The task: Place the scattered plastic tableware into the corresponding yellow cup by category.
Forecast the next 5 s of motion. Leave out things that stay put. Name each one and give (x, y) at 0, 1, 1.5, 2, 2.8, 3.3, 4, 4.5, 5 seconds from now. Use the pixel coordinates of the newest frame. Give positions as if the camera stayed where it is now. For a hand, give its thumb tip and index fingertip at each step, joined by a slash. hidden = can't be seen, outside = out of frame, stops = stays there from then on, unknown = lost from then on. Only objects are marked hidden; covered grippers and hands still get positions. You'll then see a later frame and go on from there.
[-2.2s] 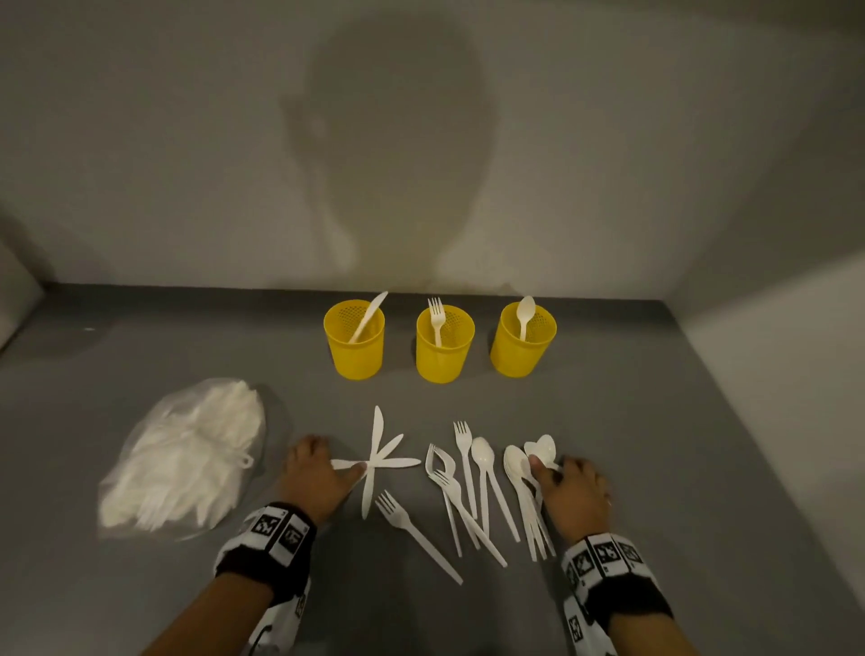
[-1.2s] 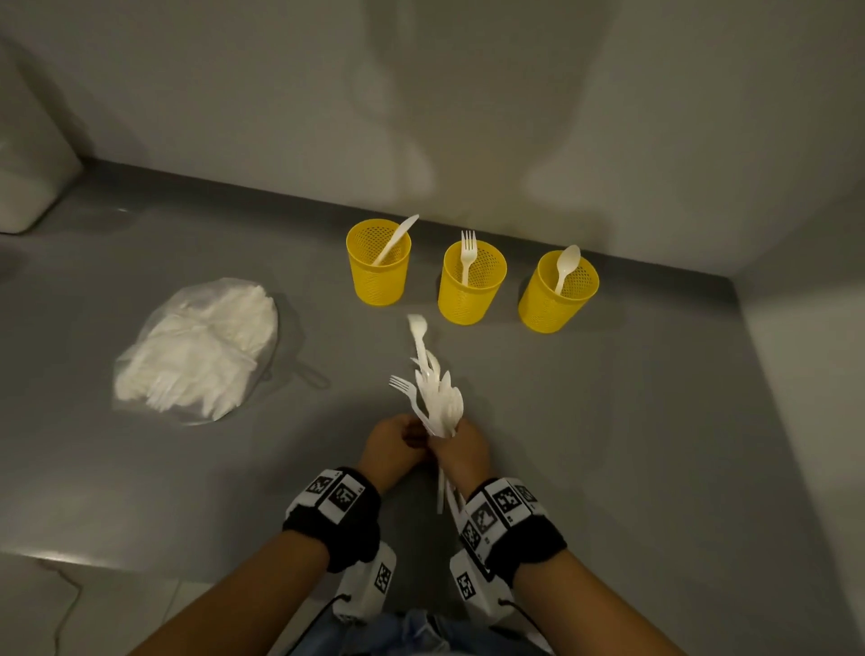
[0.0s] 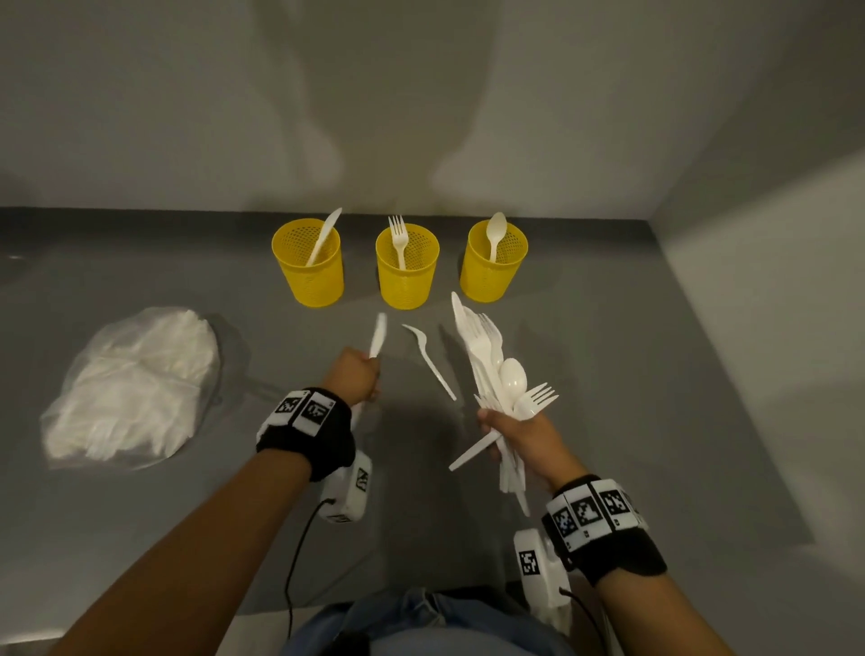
bunch of mixed white plastic cutlery: (500, 399) (463, 358) (446, 351) (490, 338) (476, 320) (482, 321) (519, 328) (508, 337) (507, 337)
white plastic knife: (372, 358) (367, 333) (327, 275) (304, 249) (237, 190) (315, 205) (361, 199) (300, 222) (283, 239)
white plastic fork: (430, 360) (374, 305) (319, 236) (326, 235) (246, 166) (324, 189) (367, 172) (296, 188) (393, 208)
white plastic knife: hidden (417, 312) (393, 303) (392, 321) (280, 211) (306, 217) stops
left hand: (372, 365)/(373, 374) (378, 329)/(390, 324) (363, 258)/(366, 264) (352, 291)/(343, 277) (281, 212)/(273, 211) (303, 220)/(322, 222) (366, 197)/(378, 195) (311, 210)/(304, 215) (405, 221)/(395, 233)
right hand: (478, 409)/(478, 414) (442, 382)/(446, 377) (420, 380)/(420, 378) (459, 354)/(460, 355) (447, 333)/(445, 328) (456, 334)/(452, 329) (495, 337)/(491, 334) (483, 342)/(481, 339) (481, 341)/(480, 334)

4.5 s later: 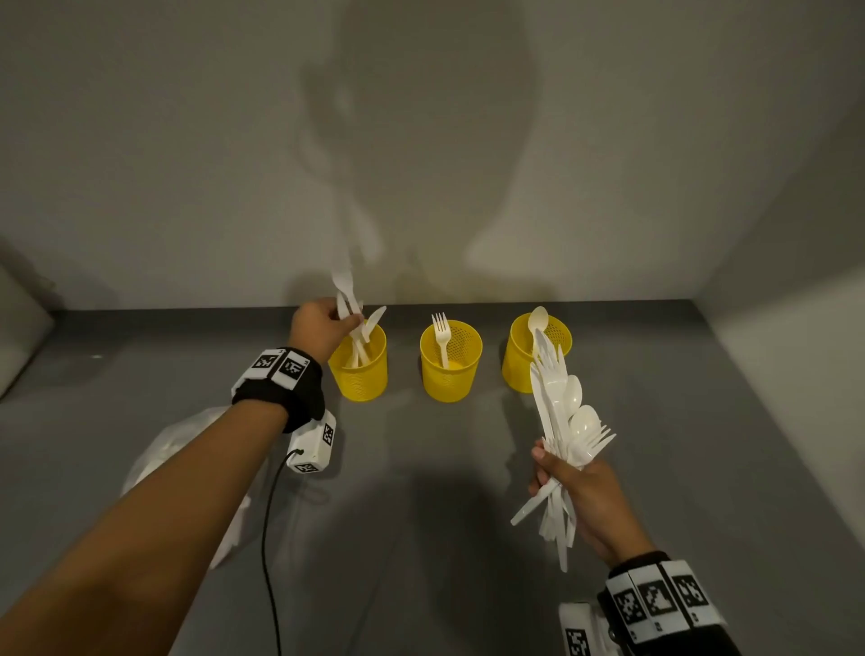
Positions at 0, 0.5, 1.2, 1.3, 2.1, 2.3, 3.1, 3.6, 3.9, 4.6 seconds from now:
bunch of mixed white plastic cutlery: (561, 444) (561, 445) (542, 430) (532, 431) (545, 424) (533, 419) (549, 416) (553, 422) (569, 442) (614, 449)
white plastic knife: (351, 327) (333, 344) stops
white plastic fork: (349, 298) (439, 313) (452, 341) (452, 341) (452, 341) (452, 341) hidden hidden hidden hidden
white plastic fork: hidden hidden (519, 379) (505, 375) (469, 342) (466, 343) hidden hidden hidden hidden
white plastic fork: hidden hidden hidden (522, 374) (534, 368) (527, 368) (440, 313) (473, 335) hidden hidden
pair of white plastic spoons: hidden hidden hidden hidden hidden hidden (539, 338) (533, 342) (530, 303) (559, 334)
white plastic knife: hidden hidden hidden hidden hidden hidden (530, 382) (526, 389) (543, 404) (603, 403)
left hand: (361, 315)/(355, 318) (450, 323)/(440, 332) (537, 417)/(535, 419) (518, 399)/(517, 406) (477, 339)/(473, 345) (529, 394)/(528, 388) (448, 313)/(438, 317) (542, 355)/(542, 364) (536, 309)/(534, 307) (557, 346)/(548, 340)
right hand: (535, 452)/(533, 448) (534, 452)/(533, 445) (508, 448)/(508, 427) (500, 449)/(502, 435) (515, 432)/(515, 433) (502, 429)/(502, 411) (520, 427)/(521, 434) (523, 437)/(528, 449) (540, 454)/(548, 466) (585, 438)/(585, 438)

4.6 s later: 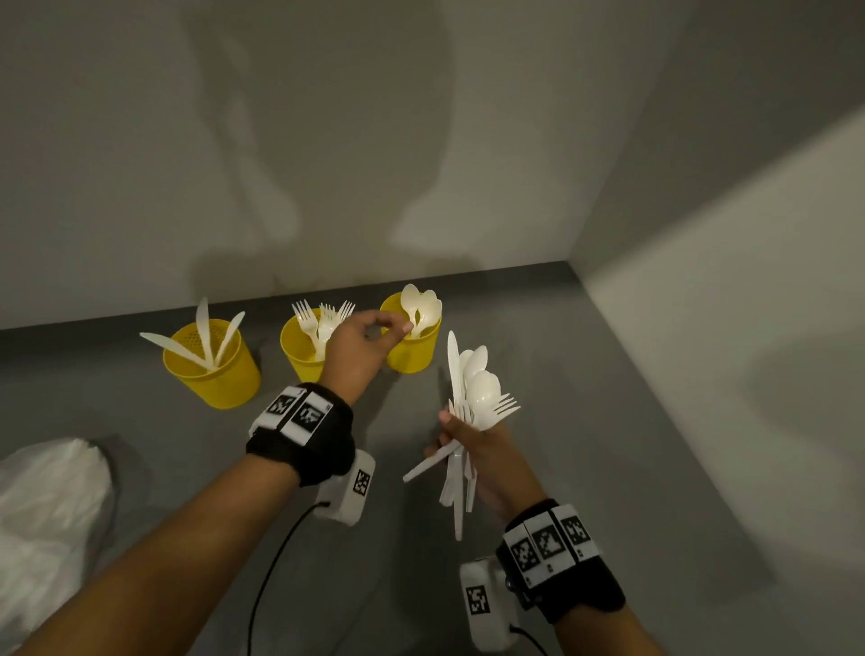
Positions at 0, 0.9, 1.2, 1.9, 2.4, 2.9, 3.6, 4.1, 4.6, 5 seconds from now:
bunch of mixed white plastic cutlery: (468, 419) (401, 393) (380, 388) (378, 379) (426, 374) (438, 379) (433, 387) (410, 389) (342, 401) (365, 402)
pair of white plastic forks: (466, 430) (370, 411) (328, 408) (327, 407) (268, 321) (329, 310) (319, 303) (315, 326) stops
white plastic knife: (456, 376) (378, 352) (339, 345) (351, 324) (391, 341) (413, 337) (407, 348) (372, 356) (267, 371) (122, 306)
left hand: (408, 324)/(403, 319) (337, 436)/(355, 435) (346, 442)/(328, 439) (330, 429)/(336, 420) (270, 330)/(288, 337) (328, 319)/(320, 319) (299, 330)/(294, 298) (353, 354)/(346, 357) (284, 364)/(284, 360) (135, 301)/(128, 291)
right hand: (440, 413)/(440, 413) (348, 393)/(363, 377) (314, 400)/(328, 375) (300, 390)/(336, 360) (385, 369)/(388, 381) (399, 366)/(402, 369) (393, 377)/(397, 381) (352, 403)/(372, 399) (285, 408)/(302, 418) (317, 392)/(328, 420)

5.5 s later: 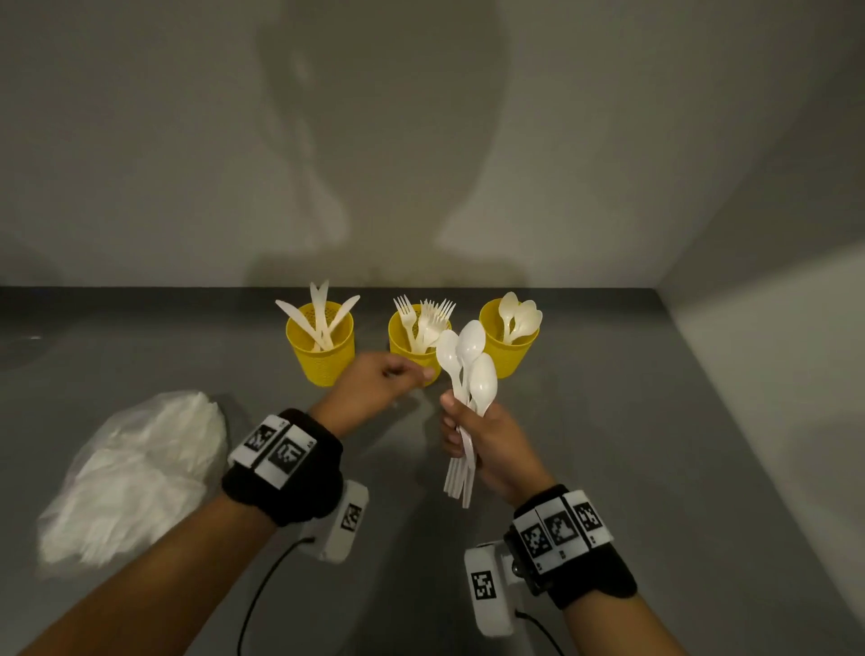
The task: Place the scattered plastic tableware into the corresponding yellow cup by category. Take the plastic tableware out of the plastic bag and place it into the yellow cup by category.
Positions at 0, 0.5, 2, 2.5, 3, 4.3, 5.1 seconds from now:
clear plastic bag of cutlery: (132, 480) (132, 480) (132, 480) (192, 489) (243, 496) (381, 507) (359, 520)
bunch of mixed white plastic cutlery: (466, 403) (480, 412) (512, 321) stops
left hand: (432, 369)/(433, 376) (477, 396)/(476, 406) unknown
right hand: (441, 397)/(446, 404) (473, 393)/(451, 412) unknown

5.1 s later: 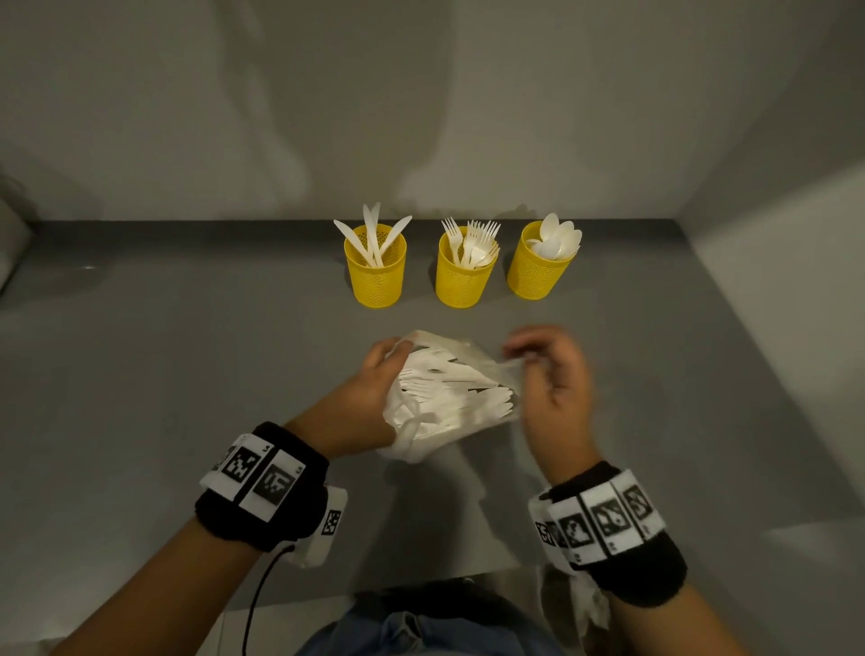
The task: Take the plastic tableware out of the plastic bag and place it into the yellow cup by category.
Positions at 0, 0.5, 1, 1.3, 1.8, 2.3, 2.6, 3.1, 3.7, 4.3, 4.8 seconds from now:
clear plastic bag of cutlery: (450, 394) (433, 394) (432, 395) (431, 392) (416, 387) (262, 356) (234, 355) (224, 363) stops
large bunch of white plastic forks and spoons: hidden (422, 381) (418, 383) (426, 381) (472, 323) (451, 305) (436, 317) (453, 331) (589, 307) (601, 259) (595, 250)
white plastic fork: hidden hidden hidden hidden hidden (411, 286) (400, 280) (416, 303) (475, 181) (475, 242) (475, 242)
left hand: (403, 428)/(414, 340) (391, 412)/(413, 331) (385, 415)/(400, 333) (373, 405)/(398, 325) (359, 391)/(368, 311) (171, 380)/(150, 305) (166, 409)/(148, 343) (418, 324)/(417, 314) (481, 176)/(475, 177) (569, 244)/(563, 238) (593, 284)/(582, 278)
right hand: (526, 361)/(507, 344) (437, 410)/(439, 373) (438, 407)/(440, 384) (459, 394)/(455, 377) (465, 362)/(461, 333) (405, 343)/(410, 336) (384, 351)/(391, 338) (408, 366)/(413, 346) (547, 318)/(553, 325) (564, 272)/(571, 268) (548, 280)/(560, 257)

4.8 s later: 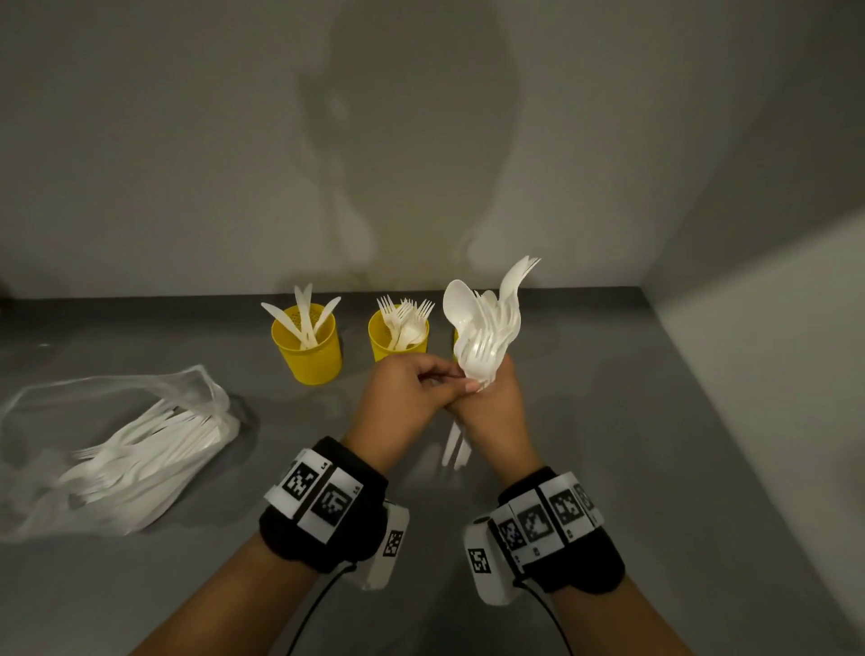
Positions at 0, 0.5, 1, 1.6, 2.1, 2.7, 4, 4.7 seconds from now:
large bunch of white plastic forks and spoons: (482, 345) (472, 350) (463, 338) (490, 346) (502, 343) (485, 336) (507, 345) (493, 331)
small bunch of white plastic forks: (477, 365) (462, 370) (450, 360) (378, 283) (397, 309) (392, 313) hidden hidden
small bunch of white plastic forks: hidden hidden hidden (504, 342) (512, 338) (477, 342) (375, 279) (390, 313)
left hand: (475, 383)/(468, 374) (470, 378)/(454, 354) (467, 375)/(452, 347) (383, 286)/(382, 279) (403, 313)/(389, 300) (482, 354)/(474, 332) (383, 282)/(380, 283) (476, 367)/(467, 350)
right hand: (434, 375)/(455, 349) (413, 375)/(445, 344) (457, 338)/(434, 355) (437, 362)/(451, 357) (449, 359)/(467, 343) (440, 366)/(456, 337) (451, 361)/(480, 340) (460, 348)/(466, 341)

